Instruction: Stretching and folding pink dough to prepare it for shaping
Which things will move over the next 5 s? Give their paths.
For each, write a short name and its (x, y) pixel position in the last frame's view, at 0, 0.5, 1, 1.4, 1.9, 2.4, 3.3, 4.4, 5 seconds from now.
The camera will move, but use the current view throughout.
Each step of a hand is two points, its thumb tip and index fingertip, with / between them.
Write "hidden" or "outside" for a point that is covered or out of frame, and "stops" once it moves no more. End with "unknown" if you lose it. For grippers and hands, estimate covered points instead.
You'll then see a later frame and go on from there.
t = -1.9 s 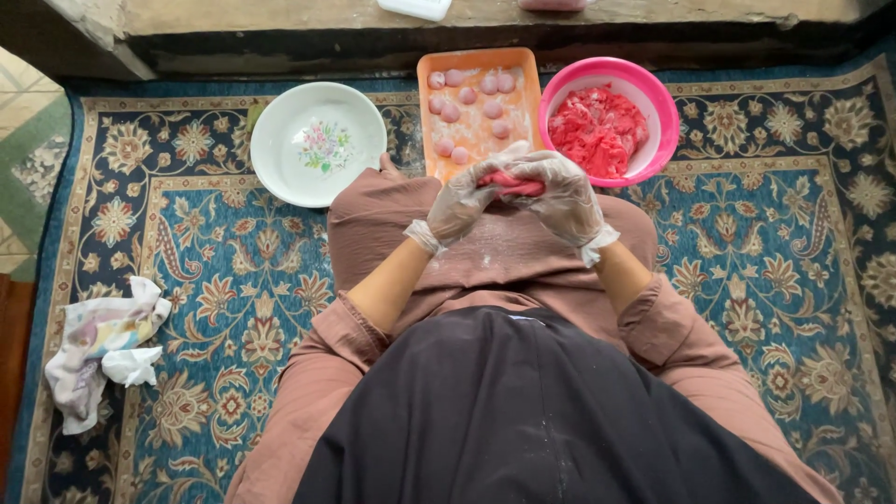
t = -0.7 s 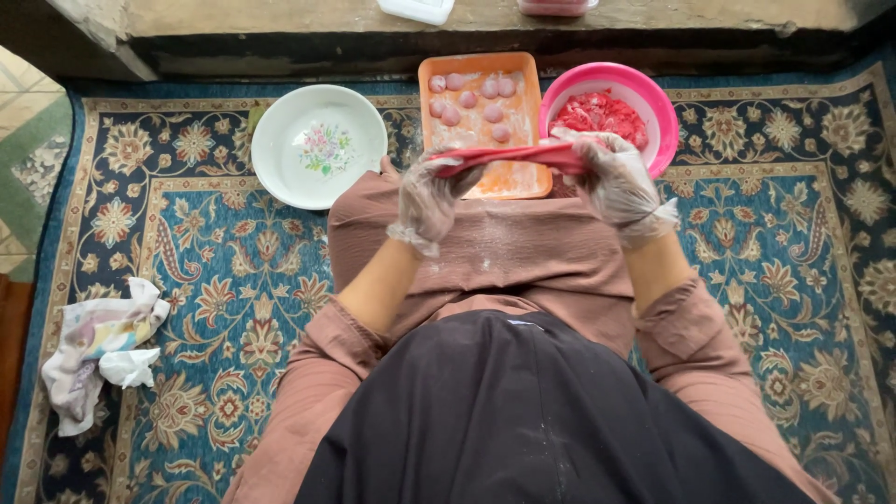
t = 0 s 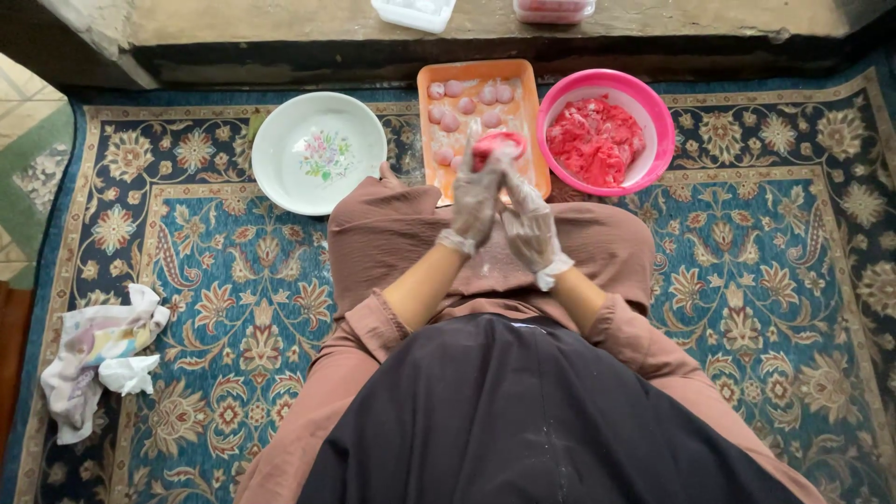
piece of pink dough: (497, 147) (502, 184) (515, 181) (519, 168) (514, 144) (487, 182) (502, 197) (507, 143) (491, 187)
left hand: (514, 145)/(485, 123) (503, 171)/(493, 149) (483, 179)/(489, 173) (470, 160)/(471, 160) (505, 169)/(501, 146) (496, 178)/(489, 162) (475, 186)/(495, 177) (474, 155)/(482, 143) (490, 171)/(484, 149)
right hand: (510, 183)/(504, 161) (487, 214)/(500, 157) (523, 197)/(531, 178) (554, 165)/(558, 154) (535, 148)/(525, 119) (505, 192)/(514, 160) (523, 205)/(523, 191) (526, 153)/(529, 128) (501, 205)/(522, 138)

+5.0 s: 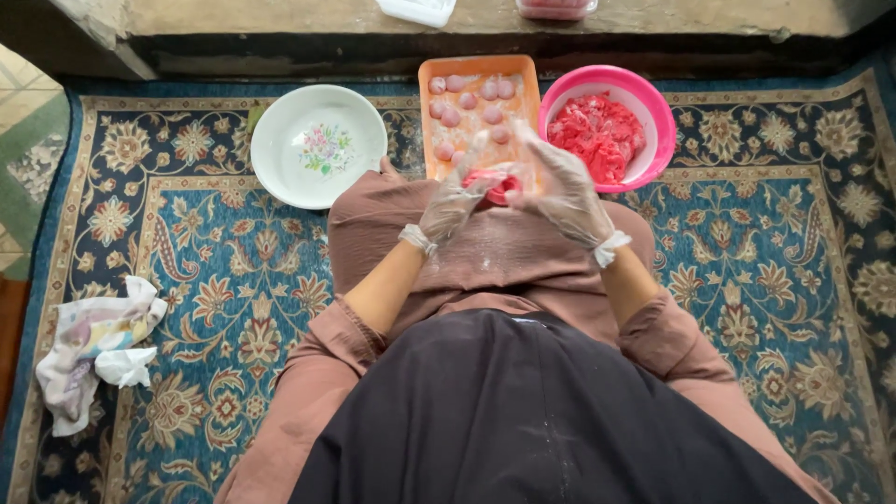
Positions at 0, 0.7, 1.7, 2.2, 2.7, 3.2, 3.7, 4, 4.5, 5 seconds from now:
piece of pink dough: (491, 186) (515, 192) (520, 134) (489, 153) (497, 186) (508, 189) (520, 152) (526, 136) (490, 154) (485, 183)
left hand: (490, 171)/(485, 148) (515, 195)/(504, 176) (456, 150)/(467, 142) (505, 163)/(475, 132) (505, 185)/(493, 165) (490, 187)/(487, 175) (445, 151)/(465, 158) (475, 157)/(474, 142) (509, 168)/(487, 140) (488, 185)/(480, 158)
right hand: (502, 204)/(523, 137) (525, 194)/(526, 186) (585, 126)/(582, 140) (491, 203)/(486, 179) (498, 205)/(496, 179) (544, 200)/(541, 182) (586, 133)/(574, 136) (599, 141)/(573, 124) (513, 190)/(499, 180) (477, 203)/(489, 163)

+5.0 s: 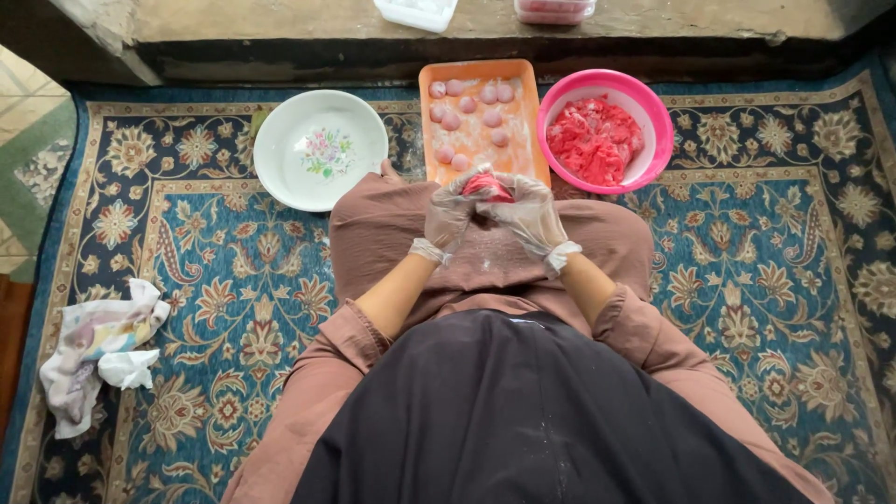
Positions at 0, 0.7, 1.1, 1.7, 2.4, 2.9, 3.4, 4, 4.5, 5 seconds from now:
piece of pink dough: (487, 188) (507, 188) (509, 180) (485, 192) (499, 208) (497, 188) (502, 160) (492, 174) (495, 171) (500, 173)
left hand: (490, 190)/(483, 163) (475, 186)/(468, 180) (454, 172)/(457, 167) (504, 201)/(492, 185) (500, 209)/(495, 196) (463, 178)/(462, 179) (466, 165)/(481, 156) (500, 180)/(489, 153) (502, 176)/(499, 164) (466, 153)/(462, 159)
right hand: (479, 207)/(491, 168) (538, 195)/(541, 185) (555, 172)/(558, 172) (501, 215)/(493, 199) (506, 206)/(523, 195) (535, 187)/(549, 178) (509, 167)/(541, 147) (490, 189)/(514, 139) (499, 180)/(513, 164) (537, 176)/(545, 162)

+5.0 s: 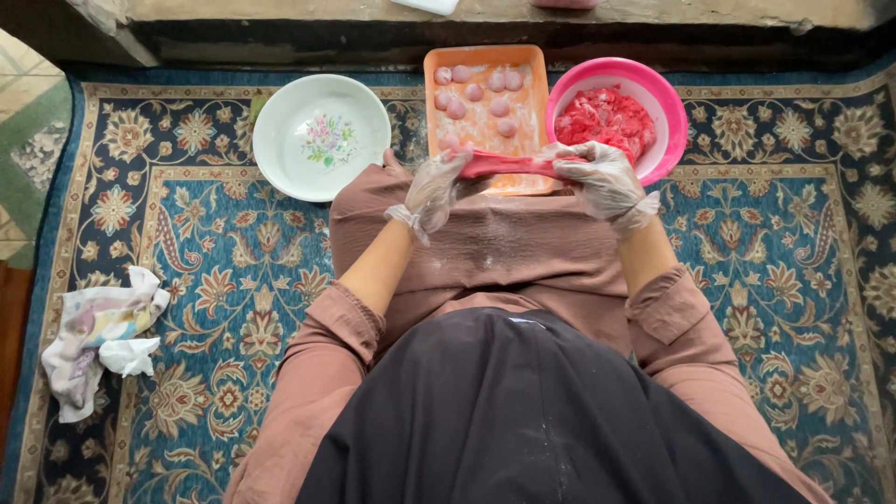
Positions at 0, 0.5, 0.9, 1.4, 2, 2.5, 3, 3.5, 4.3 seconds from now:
piece of pink dough: (510, 165) (510, 144) (505, 151) (510, 145) (520, 153) (512, 159) (519, 161) (512, 147) (508, 153)
left hand: (475, 145)/(471, 151) (484, 150)/(497, 128) (520, 155)/(505, 146) (511, 147)/(509, 140) (489, 146)/(481, 151) (512, 153)/(490, 161) (481, 139)/(477, 142) (463, 134)/(492, 136) (517, 148)/(507, 135)
right hand: (548, 169)/(557, 154) (556, 169)/(528, 158) (515, 159)/(537, 123) (509, 151)/(521, 134) (550, 146)/(551, 134) (514, 157)/(526, 146) (553, 159)/(554, 135) (572, 151)/(573, 128) (493, 169)/(512, 131)

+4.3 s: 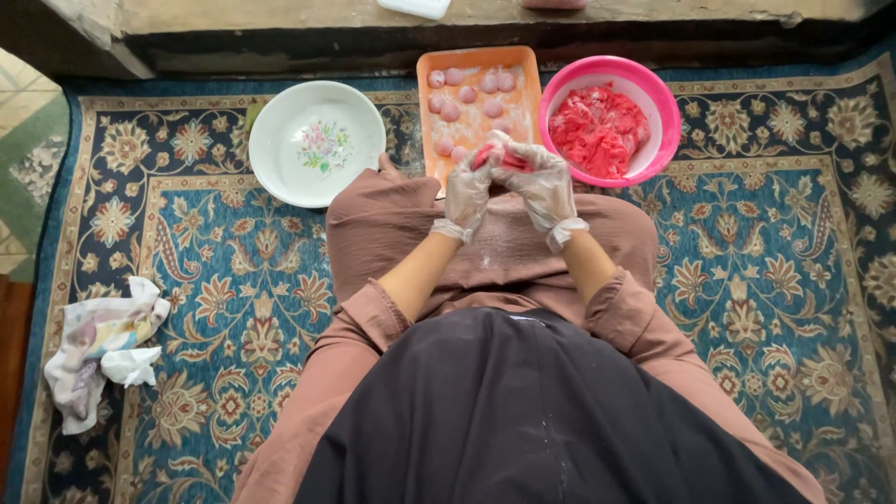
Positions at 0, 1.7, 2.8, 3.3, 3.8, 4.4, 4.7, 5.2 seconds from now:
left hand: (508, 153)/(498, 140) (506, 161)/(499, 144) (483, 165)/(483, 156) (446, 142)/(451, 147) (509, 159)/(481, 131) (509, 154)/(493, 140) (506, 158)/(494, 149) (477, 152)/(471, 159)
right hand: (484, 174)/(502, 136) (529, 134)/(497, 125) (521, 180)/(529, 161) (549, 157)/(546, 150) (490, 165)/(510, 139) (502, 165)/(495, 133) (500, 175)/(501, 145) (536, 169)/(534, 148)

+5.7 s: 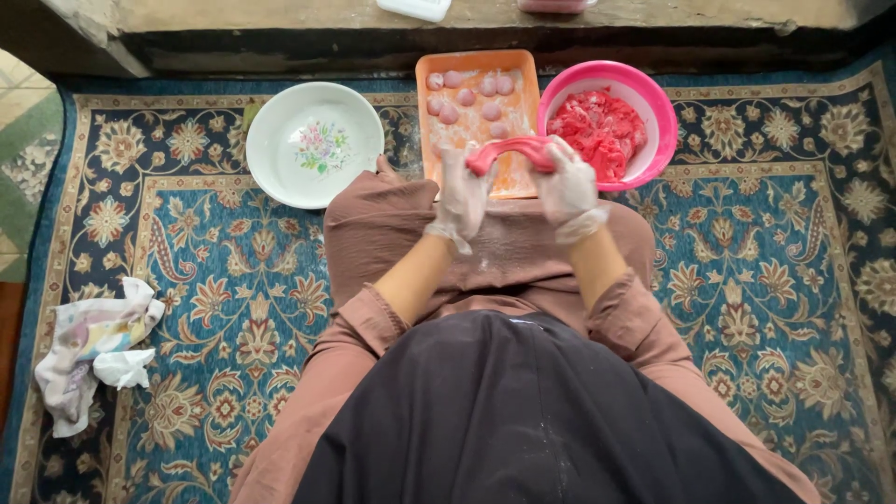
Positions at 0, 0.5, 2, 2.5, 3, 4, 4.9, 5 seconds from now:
piece of pink dough: (510, 147) (486, 160) (506, 173) (510, 128) (492, 150) (500, 173) (507, 126) (503, 133)
left hand: (452, 139)/(469, 157) (509, 161)/(486, 138) (450, 164)/(458, 160) (449, 143)/(466, 136) (501, 153)/(482, 125) (476, 178)/(474, 164) (454, 149)/(460, 141) (480, 153)/(487, 140)
right hand: (523, 162)/(536, 152) (524, 157)/(529, 127) (558, 182)/(568, 157) (563, 122)/(575, 117) (512, 155)/(515, 136) (524, 192)/(525, 168) (544, 149)/(538, 133) (508, 144)/(528, 130)

